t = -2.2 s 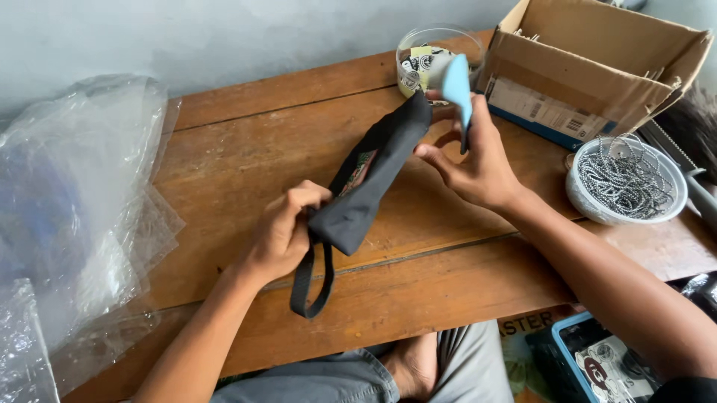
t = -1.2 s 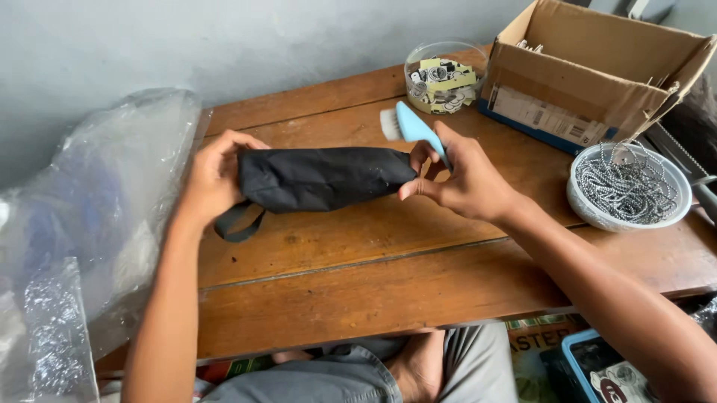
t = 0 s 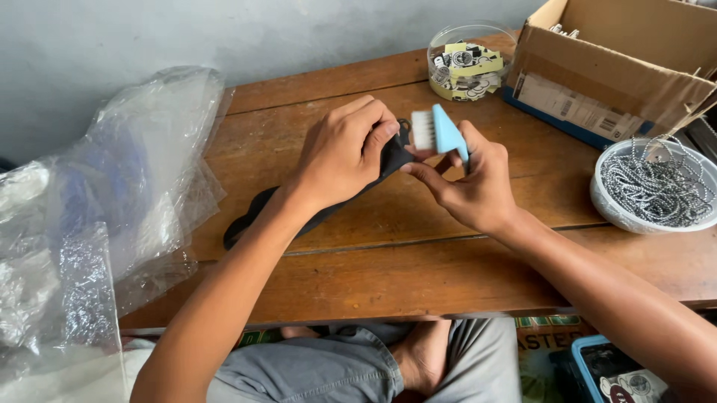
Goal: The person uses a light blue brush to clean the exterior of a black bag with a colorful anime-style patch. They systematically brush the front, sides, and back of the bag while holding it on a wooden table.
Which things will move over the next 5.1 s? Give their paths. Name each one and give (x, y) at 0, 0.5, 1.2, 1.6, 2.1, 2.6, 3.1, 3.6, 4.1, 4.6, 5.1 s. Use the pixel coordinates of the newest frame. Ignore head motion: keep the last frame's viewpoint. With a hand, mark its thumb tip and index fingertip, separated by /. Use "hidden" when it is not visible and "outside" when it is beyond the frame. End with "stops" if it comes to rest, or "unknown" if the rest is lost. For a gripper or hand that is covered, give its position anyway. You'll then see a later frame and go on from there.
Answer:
black zippered pouch with strap: (375, 177) (381, 175) (352, 186) (338, 186) (336, 179) (312, 183) (312, 184) (323, 206) (350, 171) (339, 190) (335, 197)
light blue brush: (451, 137) (443, 115) (450, 107) (384, 172) (390, 174) (383, 179) (382, 174) (411, 190) (454, 165) (461, 186) (397, 196)
left hand: (392, 118)/(382, 138) (393, 123)/(386, 134) (367, 149)/(357, 151) (343, 132)/(345, 142) (337, 137)/(343, 148) (311, 127)/(317, 148) (314, 131)/(317, 153) (335, 161)/(336, 183) (369, 182)/(350, 168) (351, 177)/(356, 182) (350, 167)/(356, 178)
right hand: (404, 164)/(449, 166) (395, 168)/(437, 160) (404, 163)/(444, 151) (401, 182)/(410, 183) (402, 185)/(411, 182) (393, 186)/(409, 185) (401, 179)/(402, 176) (367, 198)/(398, 177) (398, 177)/(408, 173) (389, 196)/(416, 171) (406, 201)/(426, 193)

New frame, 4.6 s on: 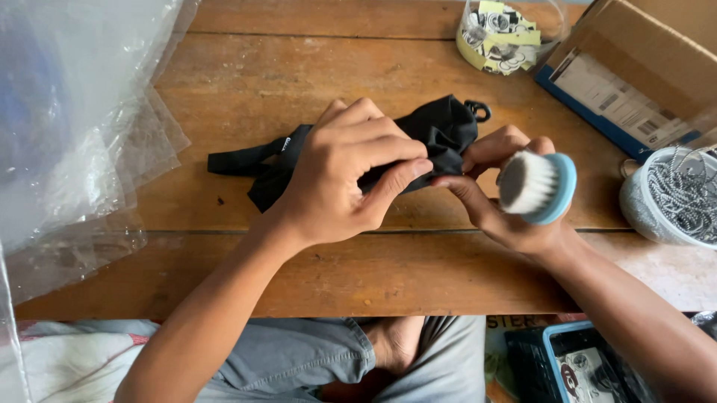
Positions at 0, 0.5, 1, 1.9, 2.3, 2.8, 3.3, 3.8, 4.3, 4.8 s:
black zippered pouch with strap: (387, 171) (380, 179) (385, 159) (392, 136) (381, 156) (359, 169) (359, 181) (362, 193) (374, 204) (380, 198)
light blue brush: (547, 188) (443, 184) (436, 191) (440, 214) (516, 211) (501, 159) (438, 182) (451, 107) (464, 103) (459, 112)
left hand: (427, 161)/(425, 166) (409, 143)/(411, 158) (399, 129)/(401, 141) (325, 94)/(355, 98) (305, 64)/(331, 80) (310, 61)/(331, 84) (342, 65)/(346, 64) (349, 71)/(348, 87) (376, 146)/(379, 127) (364, 127)/(375, 105)
right hand: (439, 184)/(488, 160) (460, 193)/(477, 185) (452, 202)/(473, 196) (465, 223)/(467, 202) (535, 207)/(544, 187) (520, 171)/(516, 159) (458, 197)/(463, 191) (469, 122)/(468, 129) (472, 122)/(483, 121) (472, 127)/(484, 125)

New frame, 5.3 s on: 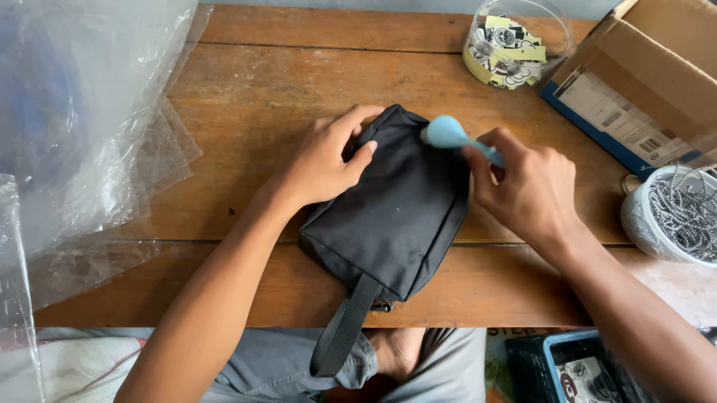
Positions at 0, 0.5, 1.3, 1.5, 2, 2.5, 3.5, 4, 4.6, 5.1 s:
black zippered pouch with strap: (390, 207) (384, 209) (388, 205) (390, 197) (399, 192) (400, 193) (396, 206) (405, 220) (400, 198) (392, 202)
light blue brush: (459, 139) (424, 167) (451, 163) (409, 216) (367, 243) (366, 244) (355, 180) (416, 192) (418, 222) (477, 186)
left hand: (369, 145)/(382, 111) (372, 145)/(385, 112) (374, 139)/(383, 107) (374, 141)/(381, 108) (375, 135)/(383, 111) (381, 141)/(388, 114) stops
right hand: (471, 153)/(483, 150) (435, 183)/(445, 175) (462, 184)/(467, 183) (424, 226)/(430, 221) (403, 251)/(380, 236) (392, 232)/(376, 231) (383, 192)/(369, 177) (440, 191)/(432, 187) (441, 221)/(426, 212) (503, 184)/(497, 183)

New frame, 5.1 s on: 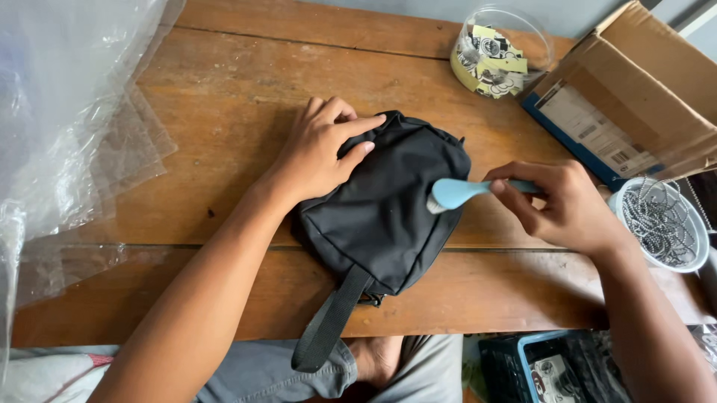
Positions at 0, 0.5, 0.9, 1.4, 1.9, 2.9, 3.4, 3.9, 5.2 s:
black zippered pouch with strap: (381, 204) (379, 198) (380, 199) (381, 197) (401, 227) (452, 198) (473, 165) (470, 149) (425, 151)
light blue brush: (468, 190) (492, 161) (498, 163) (508, 136) (551, 112) (569, 132) (617, 126) (622, 131) (533, 147)
left hand: (369, 144)/(383, 117) (366, 141)/(382, 118) (369, 140)/(385, 117) (370, 140)/(387, 117) (470, 189)/(433, 144) (462, 153)/(462, 158) (447, 233)/(416, 208) (419, 194)/(392, 199) (408, 158)/(421, 158)
right hand: (494, 188)/(487, 187) (520, 162)/(511, 164) (519, 166)/(513, 163) (527, 144)/(531, 137) (557, 138)/(573, 133) (500, 184)/(541, 183) (523, 169)/(571, 164) (523, 172)/(576, 175) (543, 173)/(546, 176)

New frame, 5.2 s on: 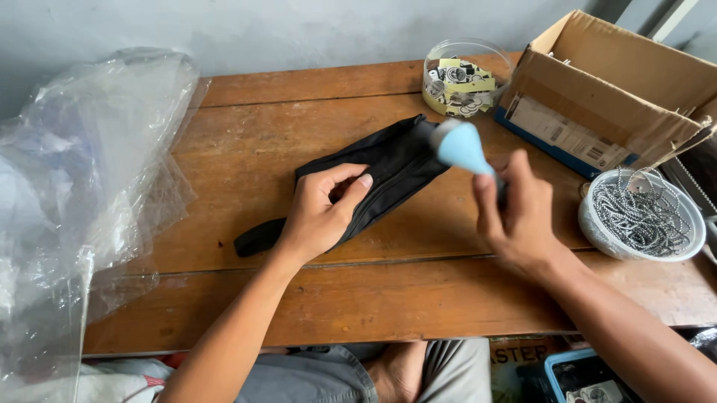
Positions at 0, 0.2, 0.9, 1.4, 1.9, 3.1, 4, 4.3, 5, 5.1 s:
black zippered pouch with strap: (379, 174) (376, 170) (375, 177) (362, 176) (358, 170) (324, 184) (315, 189) (312, 189) (303, 189) (300, 174)
light blue brush: (472, 157) (424, 185) (469, 151) (470, 154) (435, 171) (479, 146) (440, 173) (436, 178) (413, 198) (434, 180)
left hand: (364, 181)/(377, 180) (361, 178)/(373, 180) (362, 182)/(378, 183) (353, 185)/(360, 193) (357, 189)/(362, 194) (392, 197)/(389, 201) (368, 183)/(366, 206) (365, 182)/(363, 206) (369, 174)/(370, 194) (363, 188)/(369, 174)
right hand: (484, 178)/(491, 181) (438, 207)/(445, 195) (477, 172)/(481, 173) (479, 173)/(492, 183) (448, 185)/(452, 191) (432, 190)/(467, 191) (463, 180)/(463, 199) (452, 189)/(455, 200) (428, 214)/(435, 206) (439, 195)/(454, 189)

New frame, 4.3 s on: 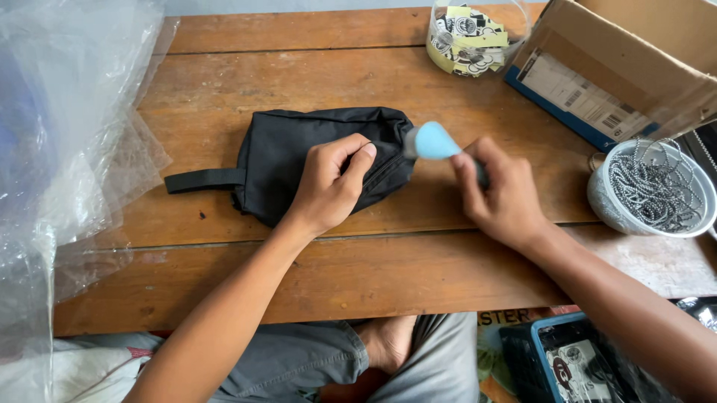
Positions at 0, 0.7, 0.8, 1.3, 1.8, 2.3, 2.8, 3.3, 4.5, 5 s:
black zippered pouch with strap: (308, 157) (299, 157) (296, 139) (301, 153) (337, 140) (322, 129) (322, 128) (324, 123) (302, 147) (266, 136)
light blue brush: (445, 147) (418, 168) (440, 148) (437, 153) (347, 178) (349, 160) (303, 185) (321, 177) (395, 93) (383, 106)
left hand: (367, 149)/(364, 177) (374, 141)/(375, 164) (369, 157)/(374, 140) (286, 204)/(290, 200) (279, 175)/(291, 190) (274, 166)/(290, 183) (278, 167)/(293, 177) (303, 200)/(301, 198) (284, 164)/(287, 147) (376, 197)/(327, 123)
right hand: (463, 160)/(464, 171) (435, 186)/(442, 177) (445, 165)/(460, 158) (447, 165)/(458, 170) (373, 197)/(372, 182) (372, 180)/(371, 168) (308, 200)/(304, 183) (327, 189)/(323, 179) (400, 109)/(399, 107) (386, 122)/(385, 122)

